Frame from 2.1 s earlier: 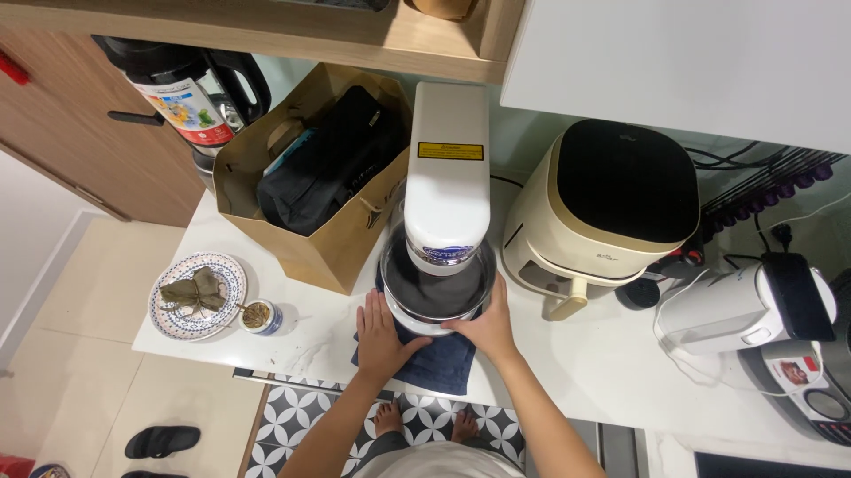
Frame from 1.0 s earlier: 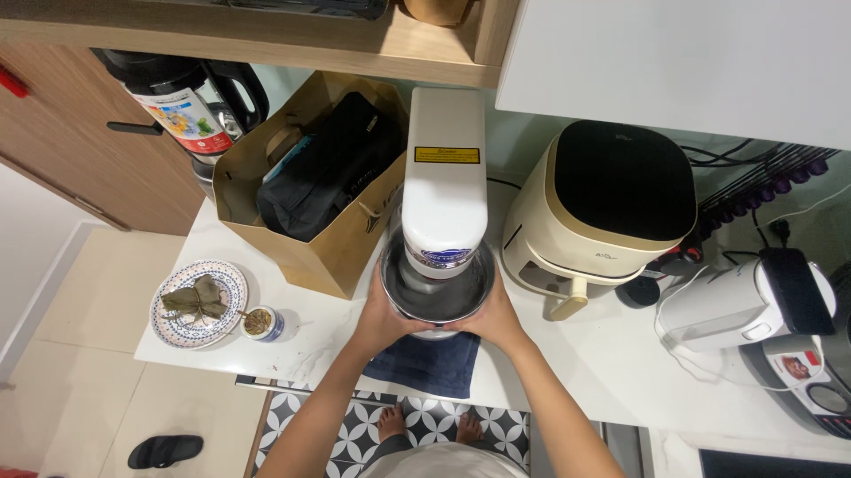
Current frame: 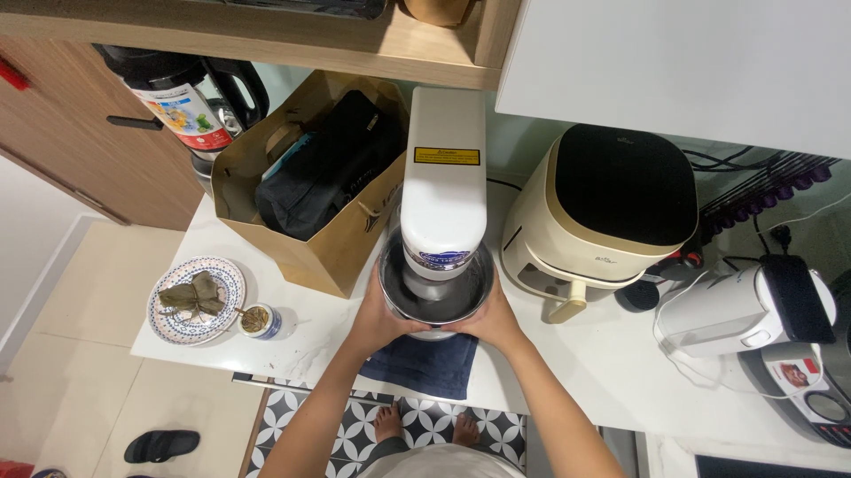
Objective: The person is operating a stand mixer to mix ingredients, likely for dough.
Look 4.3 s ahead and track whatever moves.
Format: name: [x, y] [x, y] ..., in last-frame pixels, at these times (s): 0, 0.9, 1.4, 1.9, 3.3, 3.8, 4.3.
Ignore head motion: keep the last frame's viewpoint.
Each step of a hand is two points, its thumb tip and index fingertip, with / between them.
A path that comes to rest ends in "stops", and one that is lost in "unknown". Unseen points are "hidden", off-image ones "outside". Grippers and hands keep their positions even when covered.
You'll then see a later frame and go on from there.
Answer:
right hand: [442, 333]/[480, 251] [460, 342]/[489, 300] [445, 330]/[486, 252] stops

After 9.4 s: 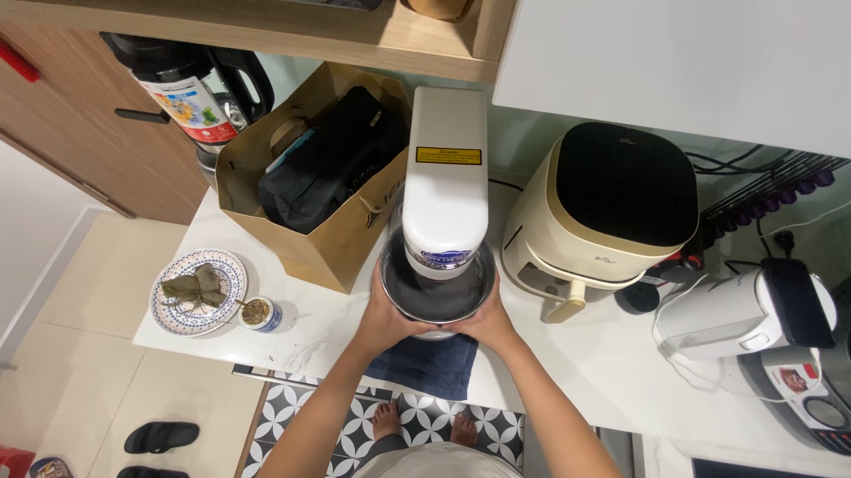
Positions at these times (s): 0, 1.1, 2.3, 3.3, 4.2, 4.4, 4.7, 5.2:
right hand: [438, 330]/[483, 256] [441, 333]/[483, 258] [440, 333]/[482, 257] [440, 332]/[481, 257] [442, 332]/[478, 258] [498, 287]/[498, 268] [488, 195]/[491, 202] [467, 204]/[467, 197]

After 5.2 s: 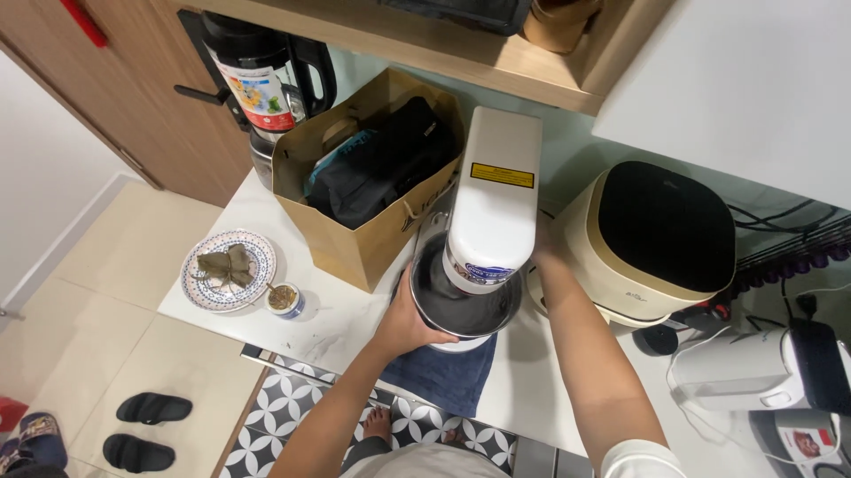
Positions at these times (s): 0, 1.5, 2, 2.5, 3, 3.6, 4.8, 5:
left hand: [455, 342]/[412, 257] [456, 342]/[406, 267] [474, 343]/[406, 270] [470, 339]/[418, 264] [467, 338]/[420, 261] [463, 342]/[416, 255] stops
right hand: [495, 219]/[495, 212] [566, 207]/[561, 196] [445, 211]/[464, 151] [469, 367]/[500, 339] [476, 344]/[523, 293] [452, 340]/[509, 275] [454, 342]/[515, 274] [455, 342]/[508, 274]

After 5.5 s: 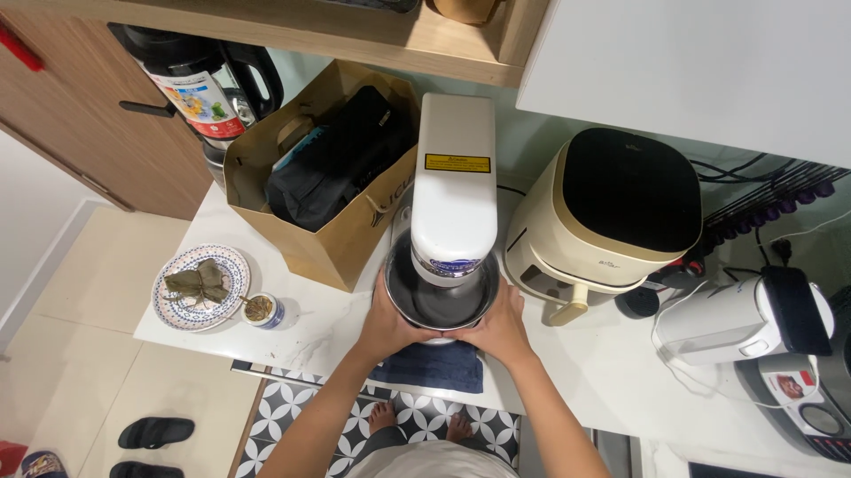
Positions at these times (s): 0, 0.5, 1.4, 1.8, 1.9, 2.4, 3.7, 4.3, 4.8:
left hand: [445, 336]/[389, 258] [445, 336]/[390, 257] [444, 337]/[388, 257] [445, 336]/[389, 258] [445, 338]/[389, 259] [444, 337]/[388, 257] [443, 326]/[399, 240] stops
right hand: [442, 339]/[482, 264] [440, 335]/[484, 265] [440, 333]/[484, 266] [441, 334]/[487, 265] [441, 336]/[485, 266] [440, 335]/[484, 268] [444, 325]/[483, 251] [445, 324]/[482, 249] [446, 325]/[491, 246]

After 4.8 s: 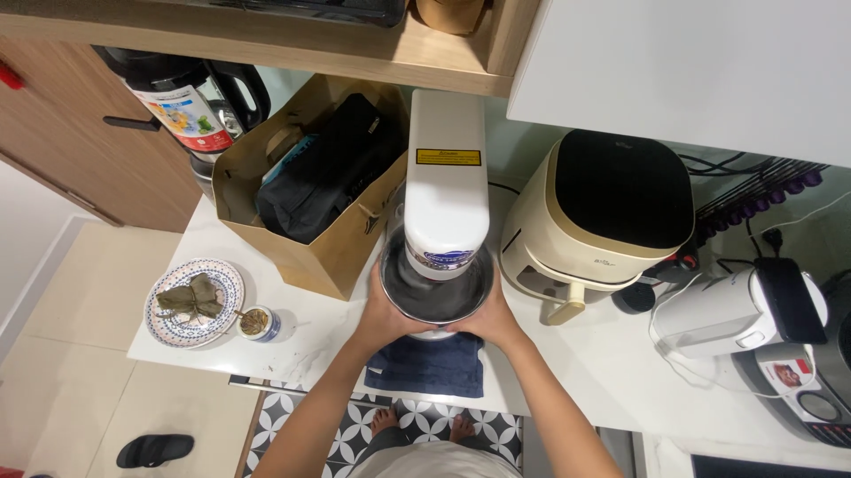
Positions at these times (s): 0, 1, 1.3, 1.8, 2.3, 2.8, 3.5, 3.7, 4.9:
white stand mixer with steel bowl: [445, 218] [439, 211] [434, 212] [438, 212] [435, 203] [429, 212] [438, 211] [438, 211] [451, 217]
left hand: [441, 327]/[387, 249] [432, 323]/[384, 242] [429, 325]/[383, 244] [435, 324]/[386, 245] [437, 321]/[389, 243] [438, 314]/[389, 235] [423, 338]/[374, 278] [415, 375]/[371, 310] [442, 327]/[392, 248]
right hand: [444, 330]/[486, 249] [432, 324]/[478, 248] [432, 323]/[477, 248] [439, 323]/[480, 244] [440, 320]/[479, 242] [436, 321]/[475, 242] [439, 362]/[480, 306] [438, 371]/[478, 312] [447, 328]/[487, 250]

